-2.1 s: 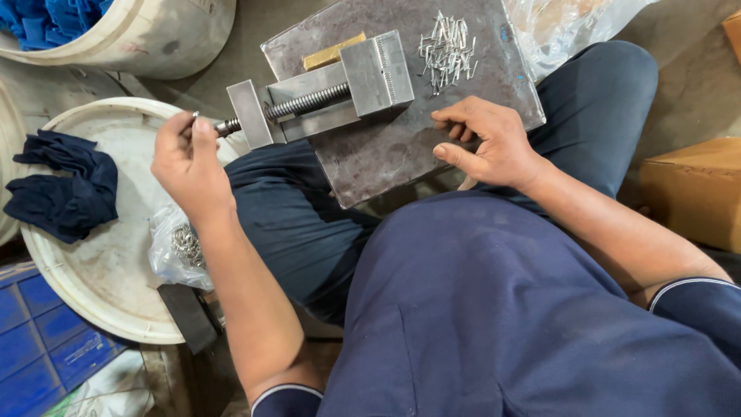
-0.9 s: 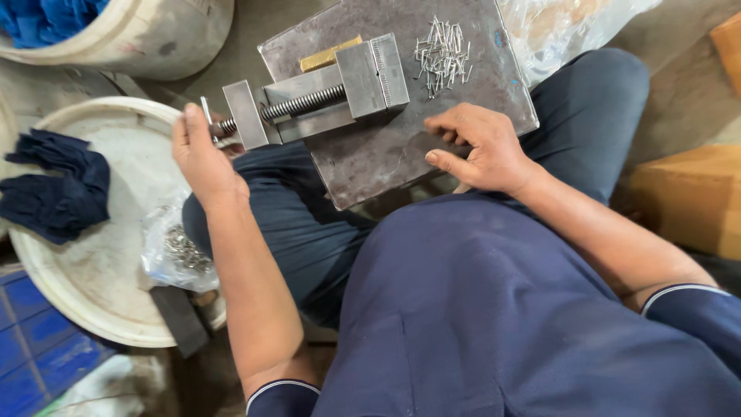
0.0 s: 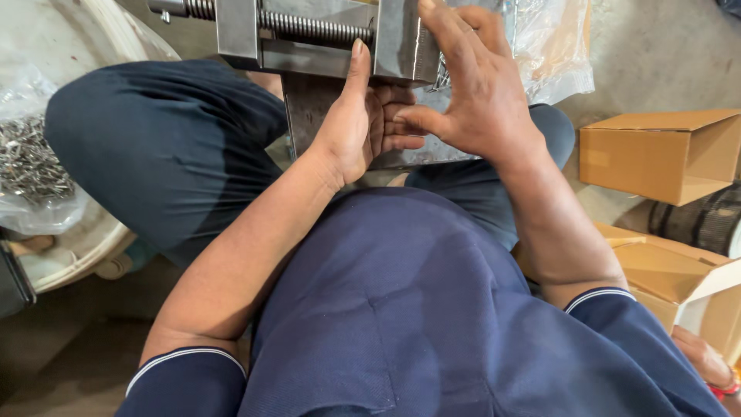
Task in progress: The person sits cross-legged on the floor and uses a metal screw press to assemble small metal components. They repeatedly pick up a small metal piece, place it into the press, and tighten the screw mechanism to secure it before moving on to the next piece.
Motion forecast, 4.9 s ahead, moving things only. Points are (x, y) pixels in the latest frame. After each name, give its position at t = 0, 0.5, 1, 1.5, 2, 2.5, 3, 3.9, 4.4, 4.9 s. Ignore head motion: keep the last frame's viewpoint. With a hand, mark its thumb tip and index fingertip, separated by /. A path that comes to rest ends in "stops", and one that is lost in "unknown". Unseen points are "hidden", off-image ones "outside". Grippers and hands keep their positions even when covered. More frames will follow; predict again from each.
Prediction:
handful of small metal pins: (417, 41) (391, 114) (393, 116) (393, 115) (394, 112) (392, 103) (340, 121) hidden hidden hidden
left hand: (353, 45)/(423, 95) (351, 49)/(418, 91) (356, 48)/(420, 83) (357, 49)/(423, 90) (357, 45)/(422, 89) (392, 102)/(415, 97) (338, 74)/(368, 92) outside outside outside
right hand: (404, 117)/(432, 11) (408, 135)/(443, 35) (413, 113)/(433, 34) (428, 97)/(444, 29) (441, 123)/(478, 63) (466, 118)/(481, 70) (475, 93)/(482, 71) (471, 95)/(478, 77) (444, 120)/(448, 94) (435, 123)/(437, 98)

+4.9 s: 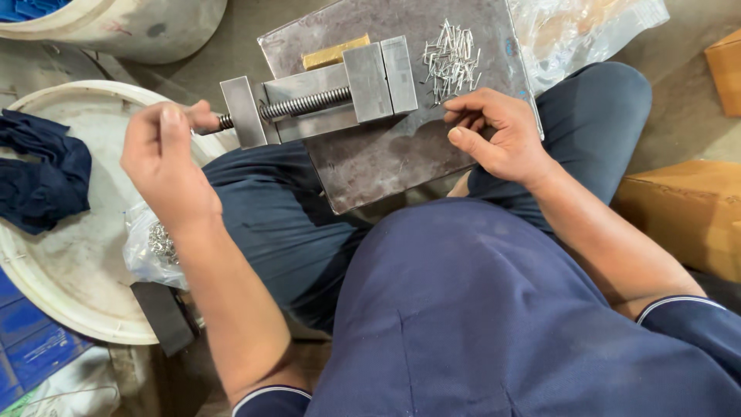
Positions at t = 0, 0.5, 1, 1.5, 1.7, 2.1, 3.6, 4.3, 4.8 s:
small bent metal pin: hidden hidden hidden hidden hidden (446, 100) (431, 133) (403, 58) hidden
left hand: (174, 111)/(186, 114) (222, 142)/(197, 130) (213, 127)/(189, 106) (280, 184)/(275, 181) (369, 174)/(361, 171) (420, 151)/(414, 129) (422, 139)/(424, 148) (380, 119)/(409, 133) (365, 112)/(409, 122)
right hand: (455, 132)/(451, 107) (455, 130)/(450, 107) (453, 130)/(449, 106) (473, 110)/(472, 95) (450, 111)/(450, 99) (449, 109)/(455, 106) (436, 127)/(442, 121) (414, 50)/(420, 49) (430, 65)/(424, 55)

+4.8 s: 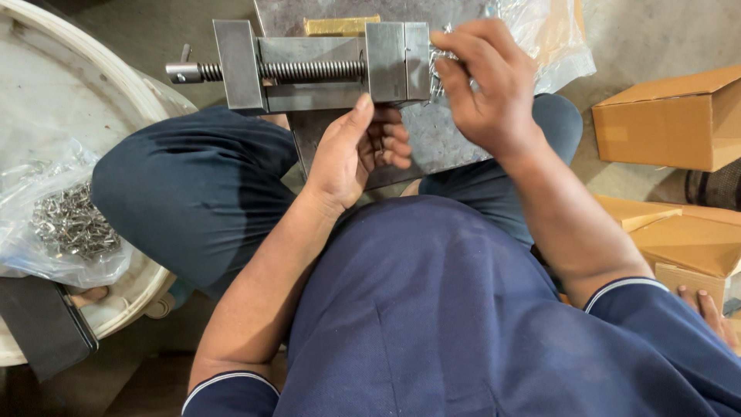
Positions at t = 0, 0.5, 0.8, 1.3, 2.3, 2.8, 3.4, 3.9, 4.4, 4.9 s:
small bent metal pin: hidden hidden hidden (411, 137) (413, 50) stops
small bent metal pin: hidden hidden hidden hidden hidden hidden hidden (431, 112) (423, 133) (425, 105)
left hand: (362, 97)/(399, 117) (342, 106)/(397, 111) (356, 117)/(397, 114) (399, 140)/(409, 145) (375, 126)/(377, 130) (371, 129)/(373, 131) (375, 128)/(374, 129) (386, 131)/(383, 131) (421, 142)/(418, 132) (409, 140)/(411, 135)
right hand: (438, 63)/(438, 51) (396, 165)/(396, 156) (399, 169)/(398, 159) (420, 133)/(419, 137) (425, 51)/(427, 49) (449, 46)/(455, 33) (467, 120)/(473, 100) (443, 120)/(448, 116) (437, 123)/(435, 126) (433, 107)/(437, 103)

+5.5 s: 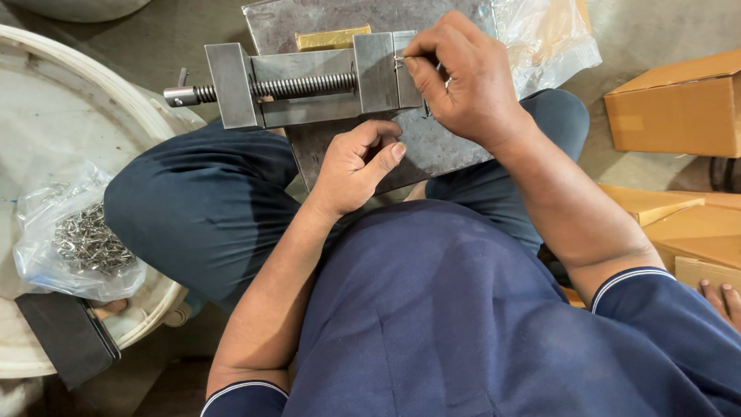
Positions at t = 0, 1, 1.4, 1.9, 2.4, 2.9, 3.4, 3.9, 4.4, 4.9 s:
small bent metal pin: hidden (428, 116) (431, 123) (410, 142) (404, 54) (401, 56) hidden hidden hidden hidden
small bent metal pin: hidden hidden hidden hidden hidden hidden (429, 115) (428, 120) (414, 140) (412, 64)
left hand: (403, 149)/(401, 137) (399, 152)/(397, 141) (411, 149)/(408, 122) (405, 148)/(405, 156) (405, 147)/(402, 144) (405, 149)/(401, 143) (403, 153)/(396, 152) (405, 153)/(399, 149) (407, 150)/(406, 147) (405, 150)/(403, 138)
right hand: (412, 58)/(416, 55) (436, 119)/(441, 115) (443, 118)/(444, 122) (420, 137)/(422, 130) (415, 49)/(426, 52) (433, 60)/(437, 53) (439, 126)/(441, 116) (438, 124)/(441, 118) (425, 133)/(423, 135) (429, 66)/(433, 62)

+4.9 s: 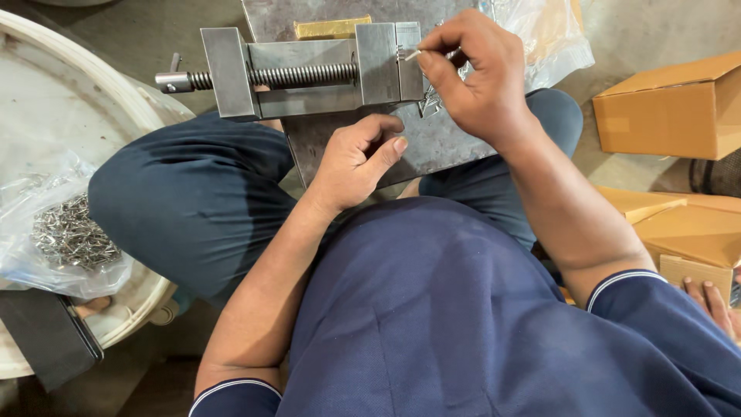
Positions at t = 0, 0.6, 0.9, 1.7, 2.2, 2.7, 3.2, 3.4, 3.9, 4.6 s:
small bent metal pin: hidden hidden hidden (419, 121) (397, 144) (402, 37) hidden hidden hidden hidden
left hand: (403, 142)/(401, 131) (405, 144)/(401, 130) (403, 147)/(400, 138) (398, 151)/(396, 129) (392, 148)/(393, 152) (398, 146)/(397, 132) (399, 146)/(396, 130) (398, 148)/(396, 136) (398, 147)/(395, 136) (410, 144)/(403, 130)
right hand: (429, 56)/(434, 53) (430, 53)/(430, 40) (442, 103)/(446, 95) (419, 128)/(425, 126) (409, 148)/(411, 139) (418, 44)/(422, 41) (427, 46)/(425, 35) (433, 87)/(435, 77) (424, 107)/(423, 99) (422, 121)/(417, 124)

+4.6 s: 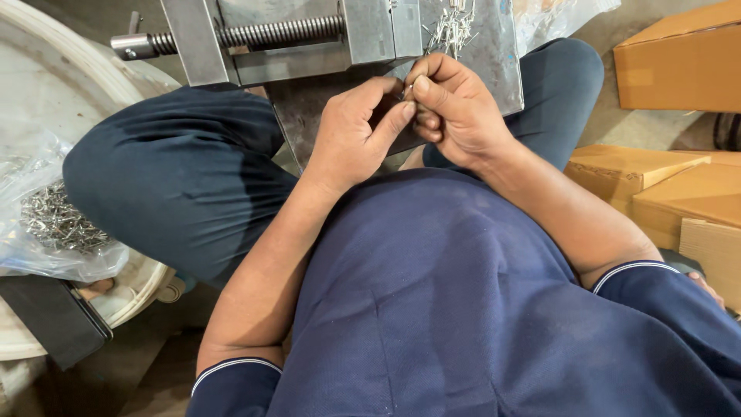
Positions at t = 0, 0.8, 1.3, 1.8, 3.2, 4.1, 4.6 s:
small bent metal pin: (408, 91) outside outside hidden hidden hidden hidden
small bent metal pin: hidden hidden hidden hidden (416, 99) outside (406, 1)
right hand: (425, 79)/(420, 83) outside outside (459, 70)/(461, 62) (423, 86)/(432, 82) outside outside/(425, 0)

